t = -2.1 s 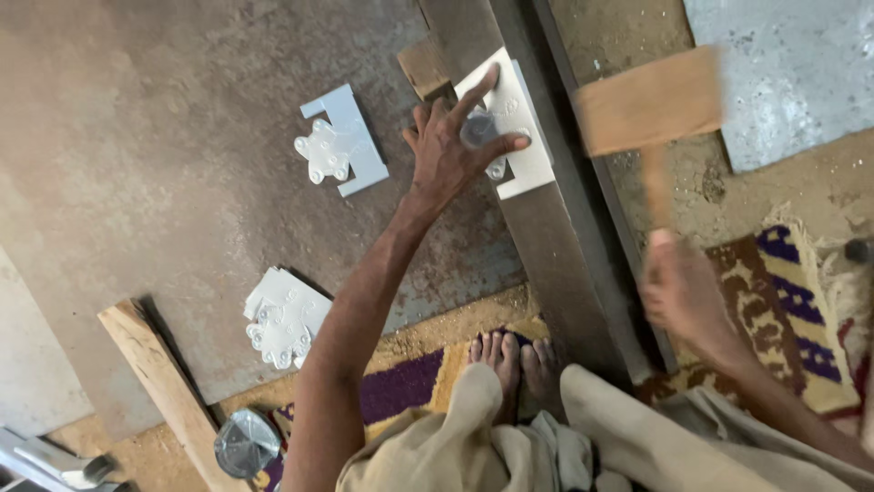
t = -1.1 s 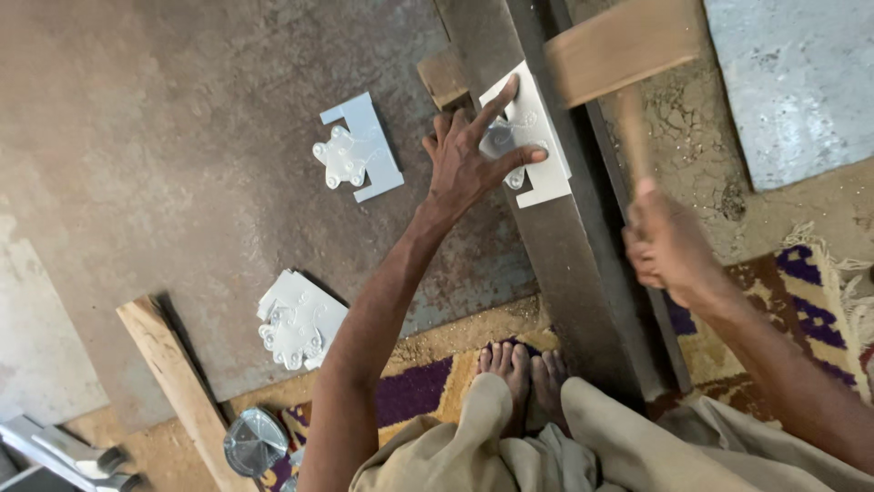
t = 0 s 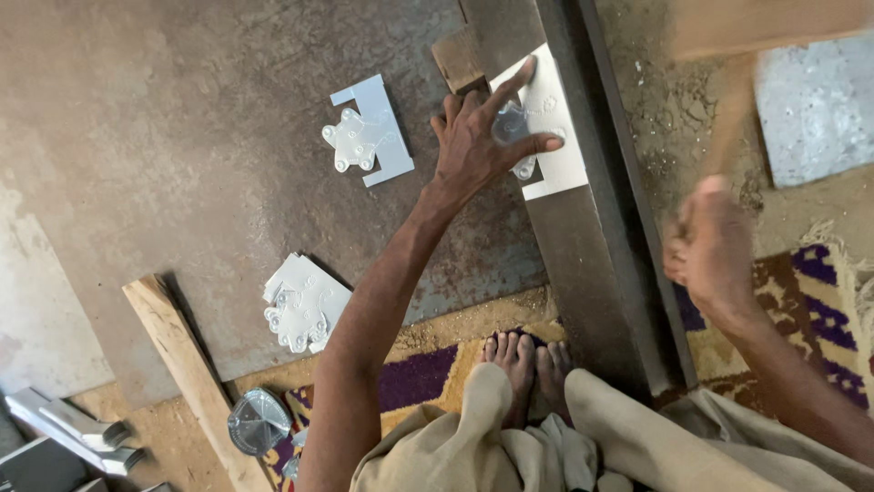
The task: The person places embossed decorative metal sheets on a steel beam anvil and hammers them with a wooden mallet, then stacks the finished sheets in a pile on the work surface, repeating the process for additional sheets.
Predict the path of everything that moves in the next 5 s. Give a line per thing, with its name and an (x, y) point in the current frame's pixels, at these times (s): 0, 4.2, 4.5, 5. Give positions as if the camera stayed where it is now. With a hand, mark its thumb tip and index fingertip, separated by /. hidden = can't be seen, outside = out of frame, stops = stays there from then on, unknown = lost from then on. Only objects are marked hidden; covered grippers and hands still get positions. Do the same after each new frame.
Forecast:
wooden mallet: (758, 25) hidden hidden (747, 141)
embossed metal sheet: (539, 126) (388, 144) stops
embossed metal sheet: (305, 303) (428, 286) (427, 289) (424, 311)
left hand: (555, 155)/(527, 75) (467, 277)/(393, 244) (458, 274)/(396, 254) (445, 270)/(409, 244)

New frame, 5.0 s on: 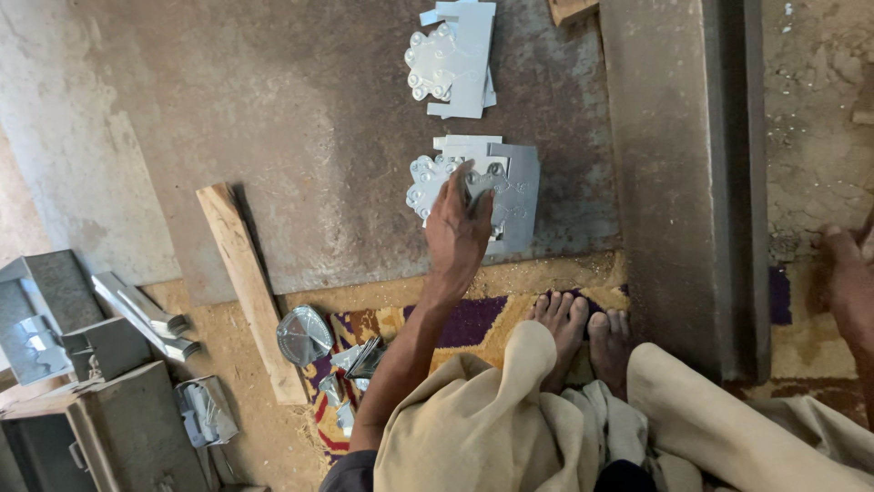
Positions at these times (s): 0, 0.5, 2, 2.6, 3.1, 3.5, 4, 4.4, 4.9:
wooden mallet: (866, 104) outside outside outside outside outside outside outside outside
embossed metal sheet: (497, 198) (597, 134) (653, 79) (650, 81) (652, 82) stops
left hand: (494, 198)/(462, 163) (558, 120)/(543, 95) (660, 144)/(655, 10) (660, 142)/(653, 12) (660, 139)/(654, 13) (662, 139)/(663, 7) (664, 137)/(663, 7) (667, 132)/(667, 3) (664, 135)/(663, 13)
right hand: (816, 245)/(821, 271) (835, 228)/(837, 252) (831, 154)/(795, 211) outside (802, 198)/(797, 234) outside outside/(830, 243) outside/(867, 189) outside

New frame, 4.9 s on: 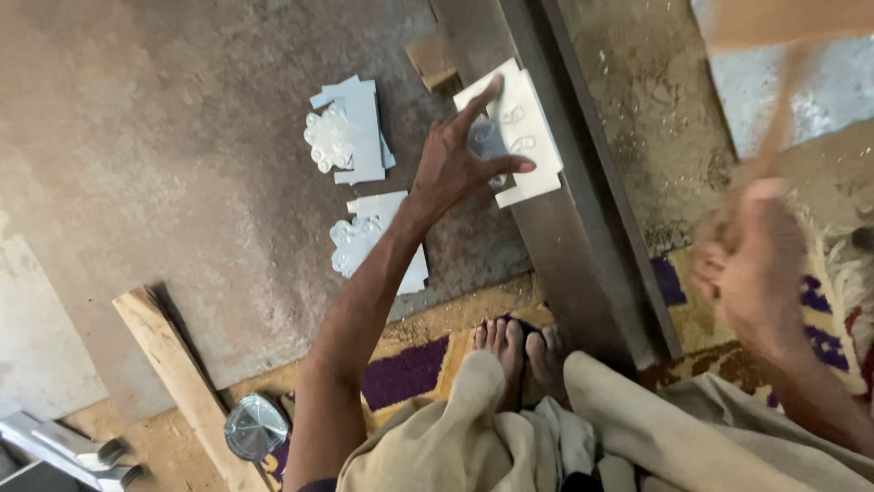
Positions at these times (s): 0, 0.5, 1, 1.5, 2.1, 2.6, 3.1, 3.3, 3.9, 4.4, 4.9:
wooden mallet: (799, 19) (612, 124) (800, 11) (621, 54) (619, 62) (598, 50) (762, 20) (834, 284) (652, 29) (669, 30) (865, 144)
right hand: (745, 200)/(704, 237) (669, 262)/(667, 274) (703, 190)/(678, 216) (637, 189)/(636, 220) (646, 203)/(640, 237) (647, 203)/(645, 220) (751, 223)/(713, 252) (768, 264)/(726, 272) (687, 203)/(669, 221) (651, 203)/(653, 226) (786, 249)/(749, 256)

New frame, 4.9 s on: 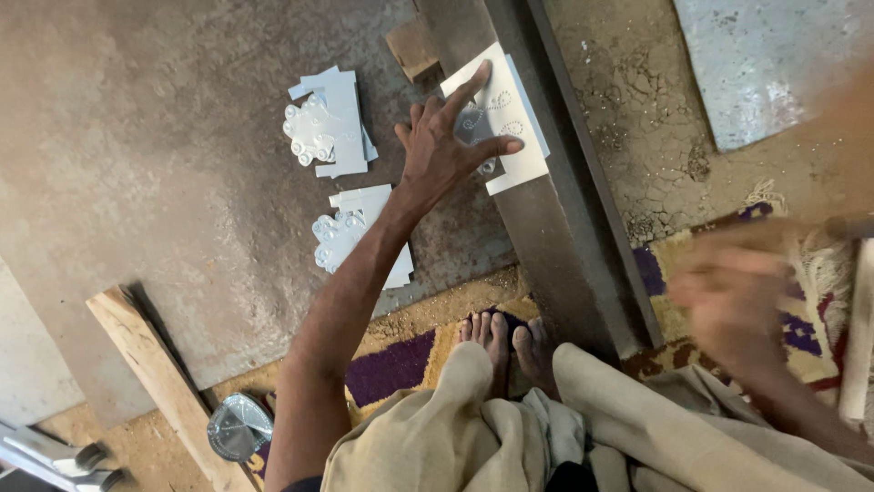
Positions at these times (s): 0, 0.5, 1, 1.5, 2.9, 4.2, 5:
wooden mallet: (840, 130) (633, 26) (807, 7) (748, 5) (600, 4) (680, 92) (670, 113)
embossed metal sheet: (497, 120) (497, 117) (499, 116) (498, 116) (502, 114) (484, 108) (324, 118)
left hand: (515, 159)/(484, 78) (516, 156)/(485, 73) (515, 155)/(486, 72) (515, 146)/(482, 72) (517, 146)/(485, 70) (459, 114)/(408, 38) (405, 237)/(324, 215)
right hand: (765, 235)/(728, 242) (674, 184)/(657, 220) (695, 148)/(666, 171) (731, 202)/(702, 234) (639, 153)/(631, 195) (674, 213)/(666, 242) (656, 230)/(663, 255)

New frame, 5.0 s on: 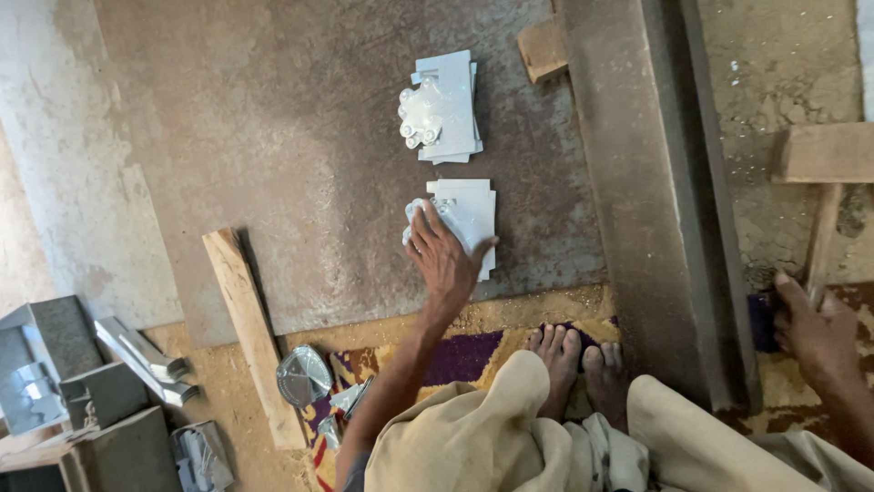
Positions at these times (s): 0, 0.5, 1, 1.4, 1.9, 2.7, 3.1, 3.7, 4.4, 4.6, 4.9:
wooden mallet: (830, 153) (816, 154) (817, 154) (808, 154) (800, 154) (818, 154) (844, 153) (849, 150) (845, 148) (850, 145) outside
embossed metal sheet: (455, 230) (453, 232) (464, 234) (462, 235) (462, 237) (491, 239) (518, 241) (581, 154) (635, 133) stops
left hand: (493, 236)/(422, 199) (488, 250)/(406, 210) (458, 230)/(418, 202) (461, 237)/(405, 219) (482, 246)/(419, 222) (487, 244)/(442, 217) (497, 233)/(493, 213) (533, 152)/(521, 118) (608, 140)/(569, 70) (638, 180)/(621, 80) (643, 191)/(627, 80)
right hand: (781, 282)/(784, 311) (781, 284)/(787, 310) (778, 281)/(786, 308) (777, 283)/(784, 310) (774, 286)/(781, 313) (780, 283)/(788, 311) (781, 282)/(793, 310) (777, 279)/(786, 304) (780, 277)/(789, 303) (813, 259)/(806, 292) (851, 218)/(810, 262)

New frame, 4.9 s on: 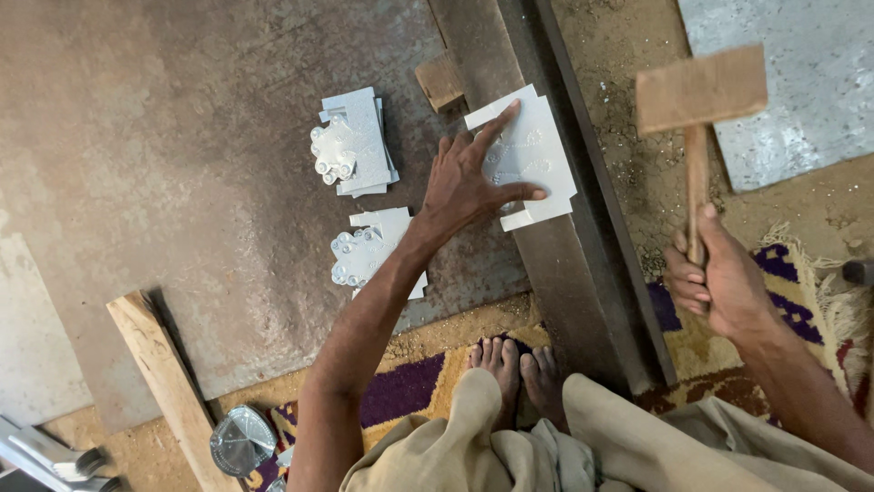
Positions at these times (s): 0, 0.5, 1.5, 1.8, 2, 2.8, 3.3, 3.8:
wooden mallet: (701, 90) (607, 90) (832, 189) (640, 80) (619, 120) (648, 127) (680, 103) (792, 38)
right hand: (704, 213)/(683, 253) (651, 209)/(641, 250) (801, 199)/(734, 230) (646, 227)/(641, 217) (650, 239)/(645, 265) (698, 267)/(678, 305) (698, 274)/(683, 298) (711, 222)/(682, 248)

